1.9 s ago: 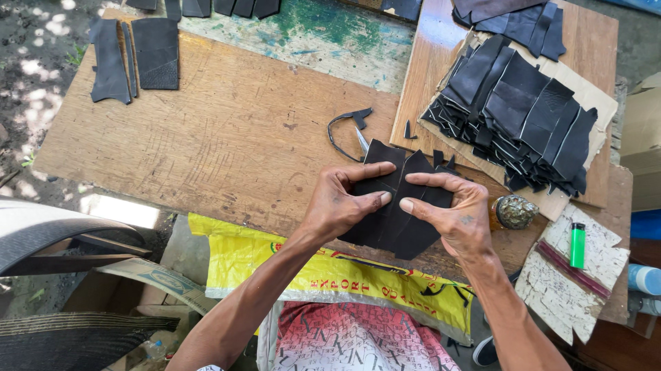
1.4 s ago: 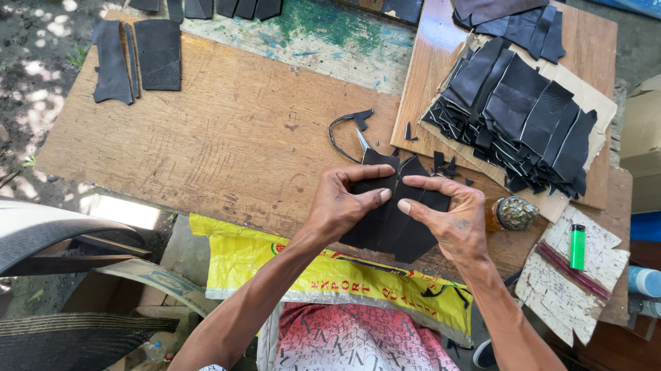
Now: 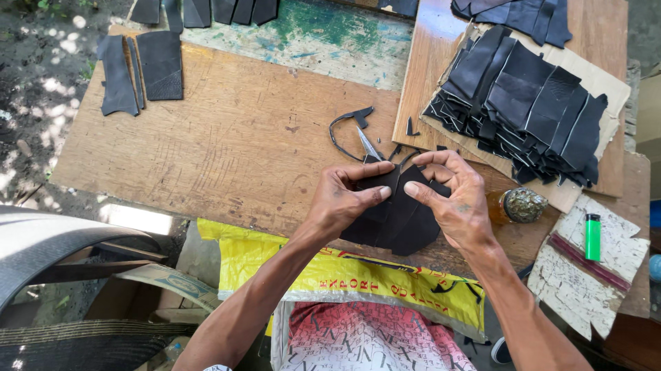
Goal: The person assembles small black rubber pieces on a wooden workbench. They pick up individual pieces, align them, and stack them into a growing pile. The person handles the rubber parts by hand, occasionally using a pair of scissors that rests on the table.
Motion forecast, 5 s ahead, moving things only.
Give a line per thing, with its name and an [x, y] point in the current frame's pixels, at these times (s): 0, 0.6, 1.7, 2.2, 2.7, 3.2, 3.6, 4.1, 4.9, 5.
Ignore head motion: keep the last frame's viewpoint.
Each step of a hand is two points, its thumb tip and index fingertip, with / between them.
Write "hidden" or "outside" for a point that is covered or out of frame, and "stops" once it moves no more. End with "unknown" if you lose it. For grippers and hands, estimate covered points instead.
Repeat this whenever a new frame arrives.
black rubber patchwork sheet: [398, 211] [395, 210] [397, 207] [387, 210] [384, 213] [378, 212] [375, 216] [343, 205] [290, 181] [285, 179]
left hand: [387, 193]/[391, 167] [387, 192]/[388, 166] [388, 178]/[392, 159] [377, 186]/[380, 166] [377, 188]/[375, 176] [370, 187]/[359, 176] [364, 188]/[346, 177] [330, 189]/[310, 155] [270, 194]/[260, 170] [268, 194]/[258, 170]
right hand: [407, 189]/[417, 161] [404, 189]/[414, 163] [411, 178]/[417, 154] [399, 184]/[408, 160] [393, 185]/[400, 158] [381, 194]/[388, 154] [377, 192]/[390, 149] [347, 197]/[355, 163] [293, 185]/[285, 156] [291, 187]/[282, 157]

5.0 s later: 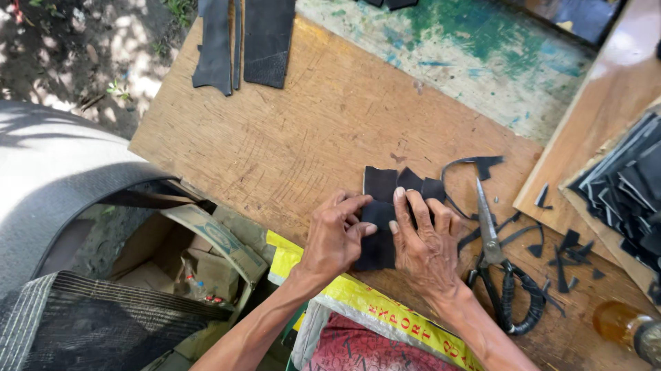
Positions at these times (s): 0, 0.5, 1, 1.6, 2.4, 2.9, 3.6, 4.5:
black rubber patchwork sheet: [395, 218] [402, 220] [406, 226] [404, 223] [411, 227] [407, 227] [571, 248] outside
rectangular black rubber piece: [268, 39] [268, 39] [268, 39] [290, 60] [338, 209] [331, 210] [477, 199] [567, 195]
left hand: [371, 228]/[371, 200] [372, 229]/[375, 203] [247, 8]/[262, 5] [293, 73]/[294, 13] [336, 217]/[329, 168] [333, 216]/[335, 199] [503, 218]/[511, 209] [608, 241]/[609, 192]
right hand: [396, 227]/[400, 195] [392, 228]/[399, 194] [412, 234]/[415, 208] [412, 231]/[414, 207] [447, 297]/[465, 257] [413, 272]/[467, 227] [625, 336]/[614, 266] outside

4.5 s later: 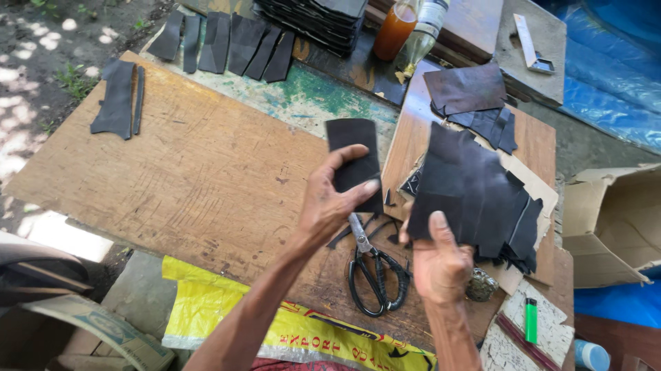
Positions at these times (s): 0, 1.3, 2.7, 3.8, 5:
black rubber patchwork sheet: [467, 193] [455, 189] [434, 189] [436, 196] [414, 203]
rectangular black rubber piece: [354, 166] [380, 179] [367, 176] [360, 187] [351, 193]
left hand: [376, 184]/[370, 158] [394, 221]/[392, 166] [383, 222]/[377, 169] [379, 221]/[370, 175] [365, 223]/[363, 185]
right hand: [437, 215]/[435, 195] [424, 225]/[448, 193] [404, 223]/[426, 196] [397, 227]/[421, 198] [381, 236]/[398, 206]

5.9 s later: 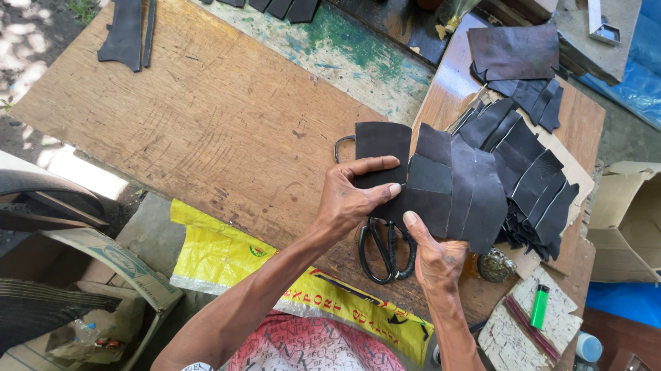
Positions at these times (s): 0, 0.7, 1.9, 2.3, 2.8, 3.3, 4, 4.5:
black rubber patchwork sheet: [452, 189] [456, 188] [401, 208] [413, 220] [405, 219] [403, 223] [407, 225] [414, 229]
rectangular black rubber piece: [381, 170] [379, 172] [348, 174] [355, 191] [348, 194] [351, 193] [354, 194] [359, 202]
left hand: [397, 190]/[396, 163] [398, 187]/[394, 164] [363, 203]/[358, 172] [351, 208]/[360, 189] [363, 206]/[371, 175] [365, 208]/[373, 176] [372, 201]/[377, 172] [372, 207]/[379, 182]
right hand: [408, 218]/[435, 193] [405, 218]/[422, 199] [393, 200]/[393, 175] [403, 209]/[399, 190] [393, 203]/[384, 179] [390, 203]/[386, 175] [393, 205]/[389, 176] [402, 212]/[396, 183]

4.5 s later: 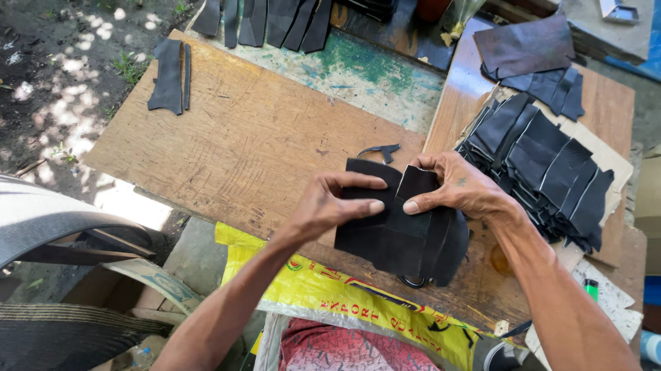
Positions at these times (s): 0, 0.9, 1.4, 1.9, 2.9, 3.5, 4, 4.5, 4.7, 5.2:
black rubber patchwork sheet: [424, 227] [422, 232] [422, 230] [418, 232] [417, 233] [410, 232] [419, 236] [414, 234] [416, 233] [409, 233]
rectangular black rubber piece: [366, 206] [356, 216] [355, 215] [354, 216] [356, 221] [352, 221] [358, 223] [357, 221] stops
left hand: [378, 209]/[383, 186] [373, 211]/[389, 185] [372, 204]/[381, 182] [373, 205]/[380, 180] [372, 203]/[375, 181] [375, 203]/[372, 183] [378, 195]/[376, 182] [377, 195]/[373, 180] [374, 193]/[371, 180] [372, 189]/[366, 182]
right hand: [409, 212]/[402, 185] [402, 210]/[399, 190] [396, 205]/[395, 179] [392, 205]/[393, 178] [390, 206]/[392, 178] [386, 206]/[388, 178] [393, 199]/[394, 178] [389, 197]/[393, 176] stops

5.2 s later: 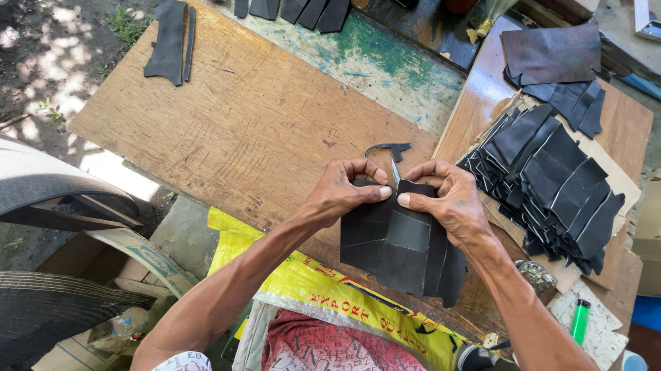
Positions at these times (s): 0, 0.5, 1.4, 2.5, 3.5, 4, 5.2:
black rubber patchwork sheet: [421, 243] [414, 241] [410, 238] [373, 167] [374, 163] [370, 161] [375, 147]
rectangular black rubber piece: [365, 225] [360, 225] [360, 233] [320, 170] [314, 158] stops
thin black rubber strip: [189, 44] [189, 44] [189, 44] [189, 44] [189, 44] [200, 32] [268, 109]
left hand: [388, 194]/[382, 185] [387, 197]/[380, 185] [380, 213]/[382, 189] [314, 181]/[312, 154] [208, 72]/[209, 73] [206, 54]/[194, 58] [280, 127]/[273, 120]
right hand: [403, 200]/[409, 177] [402, 201]/[405, 176] [398, 217]/[391, 176] [341, 169]/[345, 141] [331, 168]/[340, 136] [328, 164]/[336, 133] [344, 163]/[344, 145]

